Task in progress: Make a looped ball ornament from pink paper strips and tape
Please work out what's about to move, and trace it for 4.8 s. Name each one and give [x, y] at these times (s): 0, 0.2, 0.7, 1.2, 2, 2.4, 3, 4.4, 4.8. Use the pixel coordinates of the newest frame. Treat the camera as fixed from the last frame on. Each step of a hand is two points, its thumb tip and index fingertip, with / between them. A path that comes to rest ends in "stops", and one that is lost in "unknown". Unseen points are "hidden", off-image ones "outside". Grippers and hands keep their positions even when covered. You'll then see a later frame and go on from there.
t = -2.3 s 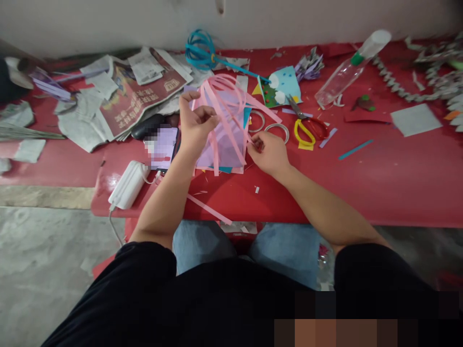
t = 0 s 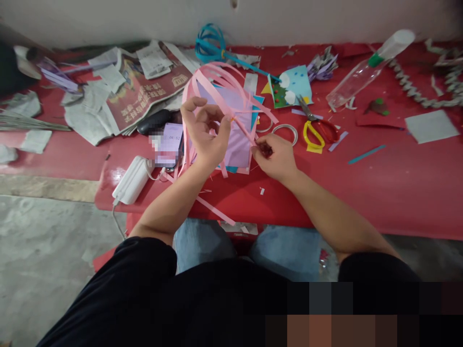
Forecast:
left hand: [231, 119]/[206, 107] [237, 121]/[214, 108] [206, 112]/[180, 108] [158, 94]/[144, 100] [234, 120]/[209, 102] [228, 123]/[214, 105] [228, 132]/[214, 116] [230, 125]/[225, 103] [232, 126]/[230, 104]

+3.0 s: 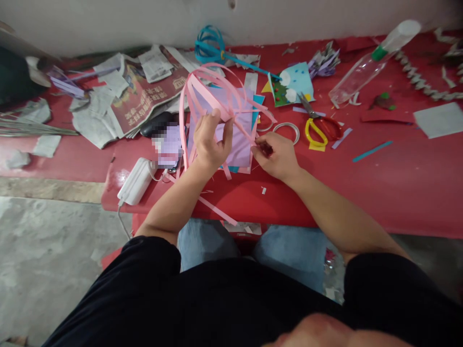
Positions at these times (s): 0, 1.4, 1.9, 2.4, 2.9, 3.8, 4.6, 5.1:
pink paper strip ornament: [216, 98] [217, 93] [217, 93] [218, 92] [227, 96] [247, 120] stops
left hand: [228, 132]/[213, 117] [230, 125]/[225, 103] [232, 126]/[230, 104] [231, 125]/[230, 108] unknown
right hand: [254, 149]/[257, 147] [254, 149]/[256, 146] [255, 149]/[257, 145] [254, 149]/[257, 146] [257, 146]/[259, 143] [264, 131]/[269, 133] [261, 138]/[262, 137] [262, 142]/[261, 138]

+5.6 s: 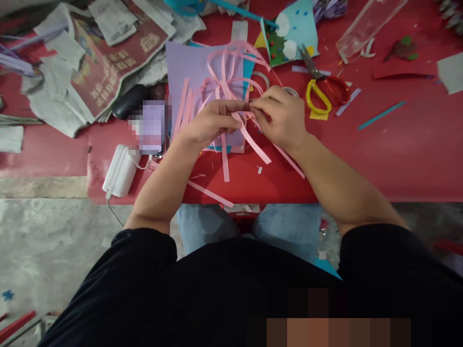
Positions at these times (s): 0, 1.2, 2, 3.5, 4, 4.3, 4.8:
pink paper strip ornament: [231, 87] [235, 88] [230, 90] [230, 102] stops
left hand: [243, 127]/[249, 111] [240, 111]/[233, 80] [225, 114]/[236, 78] [226, 116]/[235, 81] unknown
right hand: [253, 110]/[249, 108] [267, 101]/[266, 106] [237, 114]/[232, 110] [241, 118]/[243, 124] [243, 122]/[237, 126] [243, 123]/[239, 124] [247, 124]/[244, 127]

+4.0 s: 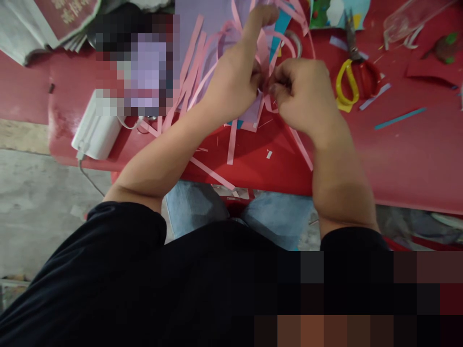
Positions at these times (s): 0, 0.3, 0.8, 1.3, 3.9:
pink paper strip ornament: [265, 53] [265, 55] [265, 57] [267, 55] [256, 4]
scissors with yellow and red handles: [354, 70] [354, 70] [354, 70] [354, 70] [274, 99]
right hand: [269, 90]/[260, 93] [268, 91]/[262, 92] [271, 94]/[266, 98] [273, 82]/[283, 80] [268, 92]/[256, 108]

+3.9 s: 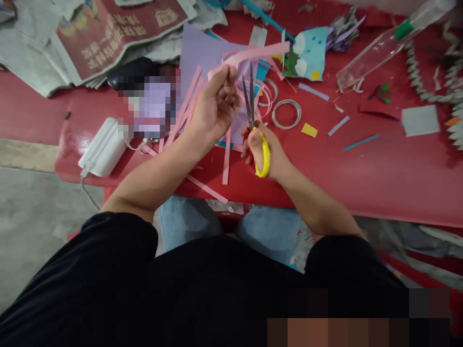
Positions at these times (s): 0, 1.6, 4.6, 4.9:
pink paper strip ornament: [237, 69] [242, 82] stops
scissors with yellow and red handles: [254, 130] [256, 123] [346, 110] [346, 110]
left hand: [225, 63]/[225, 70] [245, 90]/[243, 102] [246, 96]/[245, 104] [247, 103]/[245, 109]

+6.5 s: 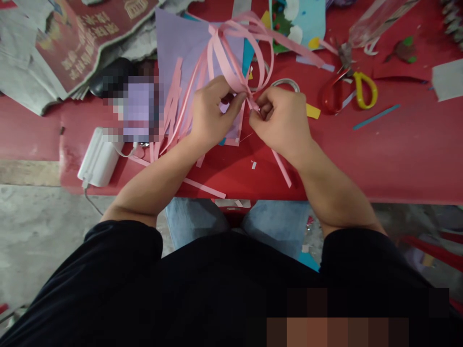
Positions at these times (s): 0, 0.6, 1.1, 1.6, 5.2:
pink paper strip ornament: [239, 60] [240, 60] [235, 61] [234, 54] [224, 47]
left hand: [246, 99]/[241, 102] [250, 97]/[242, 103] [248, 94]/[233, 103] [248, 94]/[238, 87] unknown
right hand: [249, 113]/[254, 113] [251, 111]/[257, 112] [246, 112]/[253, 114] [239, 110]/[251, 110] [242, 101]/[248, 100]

